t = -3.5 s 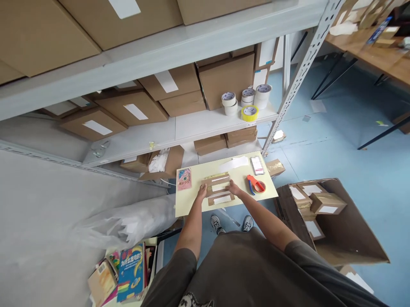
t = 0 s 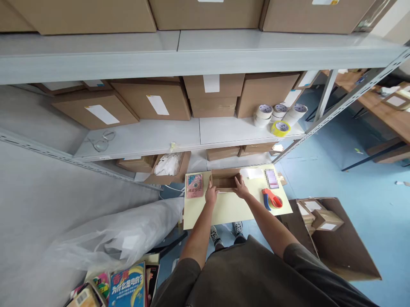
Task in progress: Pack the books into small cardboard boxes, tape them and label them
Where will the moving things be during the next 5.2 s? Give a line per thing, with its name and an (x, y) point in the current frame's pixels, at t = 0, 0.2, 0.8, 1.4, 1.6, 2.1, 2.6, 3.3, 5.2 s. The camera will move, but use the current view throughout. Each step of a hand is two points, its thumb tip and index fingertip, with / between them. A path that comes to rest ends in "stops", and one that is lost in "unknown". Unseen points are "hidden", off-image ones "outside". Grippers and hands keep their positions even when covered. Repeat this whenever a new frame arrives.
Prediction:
white foam wrap sleeve: hidden hidden hidden hidden hidden (120, 264) (115, 252) (216, 221) (214, 210)
left hand: (220, 190)/(219, 189) (221, 189)/(219, 184) (210, 193)/(206, 184) (130, 268)/(120, 261) (120, 286)/(111, 278) (111, 288)/(104, 281) (111, 266)/(97, 266) (196, 236)/(199, 233) (197, 213)/(195, 203)
right hand: (232, 190)/(235, 177) (232, 188)/(235, 175) (228, 186)/(227, 174) (156, 238)/(149, 230) (139, 251)/(133, 245) (123, 257)/(117, 258) (130, 249)/(127, 247) (235, 214)/(235, 216) (214, 199)/(218, 191)

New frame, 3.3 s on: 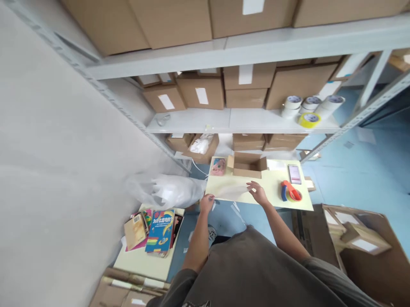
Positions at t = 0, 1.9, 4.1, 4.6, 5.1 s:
small pink book: (218, 166) (218, 166) (248, 182) (251, 184) (239, 183)
white foam wrap sleeve: (231, 192) (230, 186) (254, 185) (251, 187) (240, 188)
left hand: (212, 199)/(215, 197) (216, 185)/(216, 178) (250, 191)/(248, 185) (252, 195)/(254, 191) (240, 190)/(237, 187)
right hand: (248, 188)/(248, 190) (232, 177)/(236, 172) (251, 189)/(247, 188) (255, 194)/(253, 192) (240, 192)/(239, 190)

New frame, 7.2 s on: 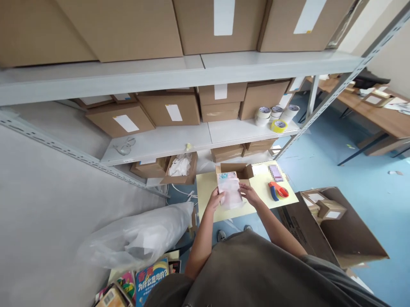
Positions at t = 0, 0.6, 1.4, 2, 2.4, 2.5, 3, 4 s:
small cardboard box: (238, 172) (238, 172) (238, 172) (232, 179) (233, 190) (232, 190) (233, 188) (231, 186)
small pink book: (227, 182) (238, 168) (237, 174) (236, 179) (230, 191) (229, 189) (232, 187) hidden
white foam wrap sleeve: (231, 193) (242, 174) (238, 176) (234, 181) (228, 191) (228, 189) (232, 187) hidden
left hand: (227, 193)/(226, 187) (242, 175)/(235, 169) (232, 179)/(231, 175) (228, 193)/(228, 192) (221, 199)/(213, 190) (220, 197)/(209, 190) (226, 205)/(226, 192) (223, 190)/(220, 178)
right hand: (239, 190)/(238, 185) (248, 171)/(246, 167) (246, 170)/(241, 166) (237, 185)/(234, 181) (233, 191)/(229, 187) (234, 188)/(231, 185) (247, 193)/(250, 183) (241, 189)/(244, 177)

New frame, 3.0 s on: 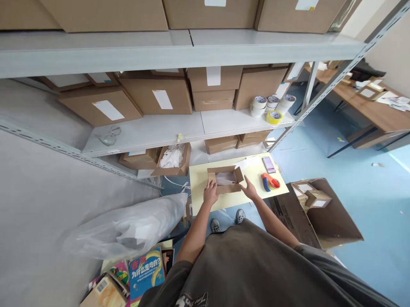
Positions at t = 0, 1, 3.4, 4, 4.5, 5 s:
small cardboard box: (225, 180) (224, 178) (243, 178) (246, 178) stops
orange and blue tape dispenser: (270, 182) (270, 182) (250, 175) (250, 176) (258, 174) (256, 176)
left hand: (219, 196)/(218, 184) (216, 181)/(213, 170) (242, 187)/(236, 174) (241, 170)/(242, 173) (221, 175)/(223, 176) (231, 177)/(230, 178)
right hand: (240, 185)/(243, 175) (234, 181)/(237, 169) (252, 180)/(250, 175) (251, 180)/(251, 177) (257, 177)/(262, 176) (256, 177)/(260, 175)

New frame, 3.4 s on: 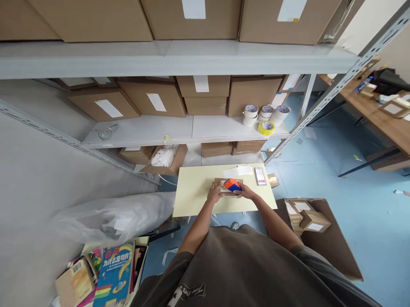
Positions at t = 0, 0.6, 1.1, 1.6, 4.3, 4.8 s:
small cardboard box: (226, 188) (227, 189) (227, 189) (227, 187) (236, 188) (219, 189)
orange and blue tape dispenser: (233, 186) (232, 187) (242, 186) (239, 187) (268, 195) (224, 186)
left hand: (224, 196)/(220, 182) (223, 179)/(224, 182) (203, 181)/(205, 183) (215, 185)/(215, 186) (230, 180)/(227, 177) (212, 180)/(209, 179)
right hand: (233, 192)/(233, 186) (232, 191)/(233, 188) (239, 189)/(245, 189) (238, 189)/(244, 187) (271, 195)/(277, 198) (225, 187)/(230, 187)

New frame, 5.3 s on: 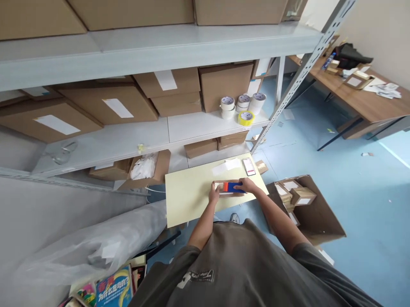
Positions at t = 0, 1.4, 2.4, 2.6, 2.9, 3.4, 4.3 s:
small cardboard box: (227, 189) (212, 186) (213, 185) (212, 185) (208, 182) (206, 180) (204, 178)
orange and blue tape dispenser: (233, 187) (232, 179) (241, 183) stops
left hand: (218, 184)/(213, 181) (204, 180)/(205, 182) (204, 180)/(204, 182) (204, 180)/(205, 182) (200, 179)/(200, 177) unknown
right hand: (237, 187)/(242, 185) (233, 181)/(238, 179) (234, 184)/(235, 184) (221, 184)/(220, 182) (219, 180)/(216, 179) (215, 197)/(213, 192) (229, 172)/(228, 162)

